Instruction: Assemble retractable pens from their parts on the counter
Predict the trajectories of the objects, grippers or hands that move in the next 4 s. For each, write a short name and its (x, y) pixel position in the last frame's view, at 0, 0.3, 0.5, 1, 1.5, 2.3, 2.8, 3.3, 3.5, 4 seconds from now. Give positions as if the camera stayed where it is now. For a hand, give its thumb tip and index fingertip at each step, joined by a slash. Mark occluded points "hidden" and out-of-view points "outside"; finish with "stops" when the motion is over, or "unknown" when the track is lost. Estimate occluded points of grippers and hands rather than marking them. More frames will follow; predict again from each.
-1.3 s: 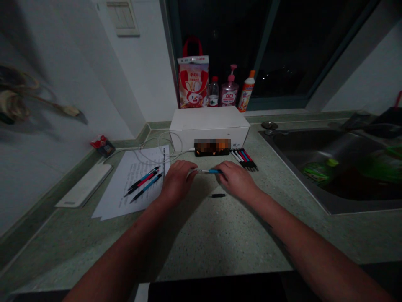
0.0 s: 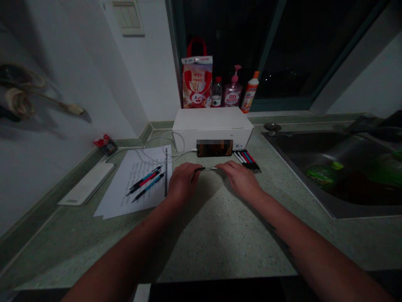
blue pen barrel: (217, 169) (216, 171) (216, 172) (216, 175) (219, 178) (220, 181) (221, 177) stops
black pen grip section: (200, 169) (199, 169) (204, 172) (204, 176) (204, 179) (203, 179) (203, 176) stops
left hand: (197, 171)/(202, 169) (196, 170)/(200, 168) (200, 174)/(205, 173) (202, 178)/(207, 176) (203, 180)/(208, 180) (204, 181)/(208, 181) (205, 178)/(206, 177) stops
right hand: (227, 171)/(215, 167) (228, 170)/(217, 166) (224, 174)/(213, 170) (216, 178)/(211, 176) (215, 181)/(212, 178) (214, 184)/(212, 178) (216, 179)/(214, 177) stops

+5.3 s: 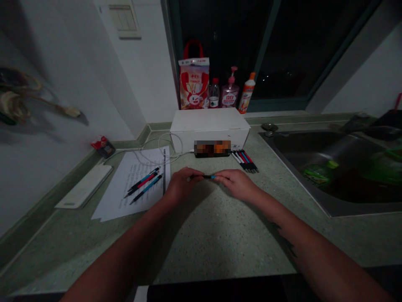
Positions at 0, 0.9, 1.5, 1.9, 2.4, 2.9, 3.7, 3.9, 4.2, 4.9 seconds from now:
blue pen barrel: (215, 177) (218, 172) (219, 172) (216, 165) (254, 152) (250, 156) stops
black pen grip section: (205, 177) (212, 186) (212, 185) (212, 180) (239, 171) (255, 165) stops
blue pen barrel: (153, 183) (153, 183) (153, 183) (153, 183) (153, 183) (153, 183) hidden hidden hidden (212, 171)
black pen grip section: (138, 197) (138, 197) (138, 197) (138, 197) (138, 197) (138, 197) hidden hidden hidden (197, 175)
left hand: (199, 177)/(202, 176) (213, 193)/(213, 189) (213, 193)/(213, 189) (212, 190)/(212, 185) (202, 181)/(204, 175) (202, 180)/(204, 175) (156, 175)/(157, 176) (165, 175)/(166, 176) (200, 182)/(202, 179) (199, 177)/(203, 174)
right hand: (215, 178)/(211, 180) (220, 165)/(224, 159) (220, 164)/(224, 158) (213, 172)/(212, 165) (256, 157)/(256, 155) (255, 160)/(252, 157) (246, 157)/(247, 154) (240, 158)/(238, 156) (210, 180)/(207, 177) (218, 167)/(221, 169)

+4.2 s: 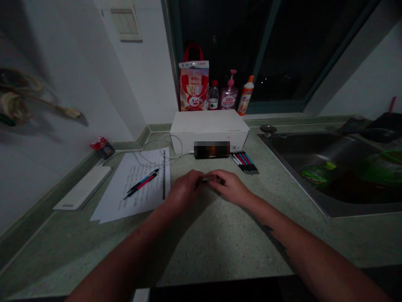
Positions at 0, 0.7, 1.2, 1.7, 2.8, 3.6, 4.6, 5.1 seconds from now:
blue pen barrel: hidden (212, 172) (212, 175) (211, 179) (216, 180) (225, 169) (216, 174) (220, 168)
black pen grip section: hidden (197, 175) (198, 177) (201, 179) (204, 181) (193, 172) (206, 196) (206, 196)
white ink refill: hidden hidden hidden hidden hidden (208, 169) (221, 196) (221, 196)
left hand: (200, 183)/(202, 180) (199, 178)/(203, 175) (200, 178)/(203, 176) (202, 181)/(206, 180) (203, 183)/(208, 181) (194, 174)/(197, 171) (208, 182)/(211, 182) (202, 181)/(206, 181)
right hand: (210, 181)/(207, 178) (218, 168)/(220, 170) (216, 171)/(218, 175) (213, 178)/(215, 182) (214, 182)/(212, 180) (223, 170)/(221, 169) (214, 178)/(204, 179) (218, 171)/(216, 168)

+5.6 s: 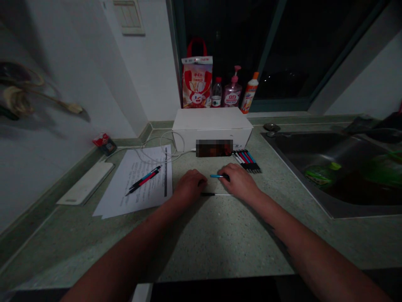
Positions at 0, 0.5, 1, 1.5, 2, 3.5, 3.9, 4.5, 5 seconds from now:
black pen grip section: (208, 194) (208, 194) (204, 185) (197, 178) (200, 182) (206, 178) (210, 177) stops
white ink refill: (223, 195) (223, 195) (219, 185) (216, 175) (218, 179) (213, 186) stops
right hand: (220, 177)/(218, 176) (216, 176)/(214, 172) (214, 186)/(214, 185) (221, 176)/(220, 177) (216, 182)/(214, 182) (213, 180)/(212, 181) (216, 173)/(216, 181) (214, 178)/(213, 179) (213, 178)/(212, 181)

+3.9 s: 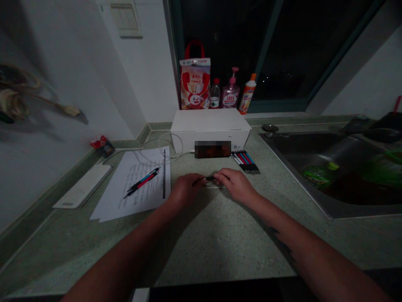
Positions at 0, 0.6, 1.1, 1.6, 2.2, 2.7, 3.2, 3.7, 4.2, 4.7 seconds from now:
black pen grip section: (209, 179) (209, 179) (210, 178) (213, 177) (213, 195) (213, 186) (214, 180) (214, 179) (210, 178) (213, 177)
left hand: (204, 181)/(206, 185) (204, 181)/(207, 186) (204, 180)/(208, 179) (203, 177)/(206, 179) (190, 182)/(195, 182) (198, 179)/(200, 180) (205, 182)/(207, 182) (206, 180)/(206, 180) stops
right hand: (215, 175)/(215, 182) (213, 179)/(212, 181) (212, 180)/(211, 183) (213, 180)/(212, 179) (212, 200)/(208, 195) (212, 190)/(212, 187) (212, 184)/(214, 182) (211, 183)/(211, 179) (212, 179)/(212, 181) (212, 180)/(212, 177)

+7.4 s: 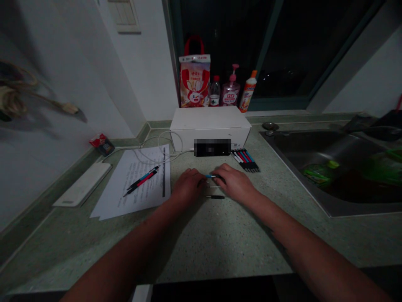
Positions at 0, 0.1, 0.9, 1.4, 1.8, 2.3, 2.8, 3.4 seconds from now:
blue pen barrel: (210, 176) (211, 176) (212, 179) (219, 170) (222, 171) (215, 176) (216, 176) (219, 175)
black pen grip section: (217, 197) (217, 197) (217, 197) (217, 197) (217, 197) (217, 197) (212, 190) (193, 175)
white ink refill: (213, 187) (213, 187) (213, 187) (216, 188) (207, 172) stops
left hand: (203, 182)/(206, 183) (203, 182)/(206, 184) (200, 179)/(203, 180) (203, 185)/(204, 186) (193, 172)/(196, 174) (199, 178)/(202, 177) (210, 191)/(211, 190) (192, 175)/(197, 175)
right hand: (216, 180)/(212, 177) (216, 179)/(213, 176) (215, 181)/(213, 179) (222, 173)/(221, 172) (226, 173)/(223, 172) (219, 177)/(216, 176) (221, 177)/(217, 176) (223, 176)/(219, 175)

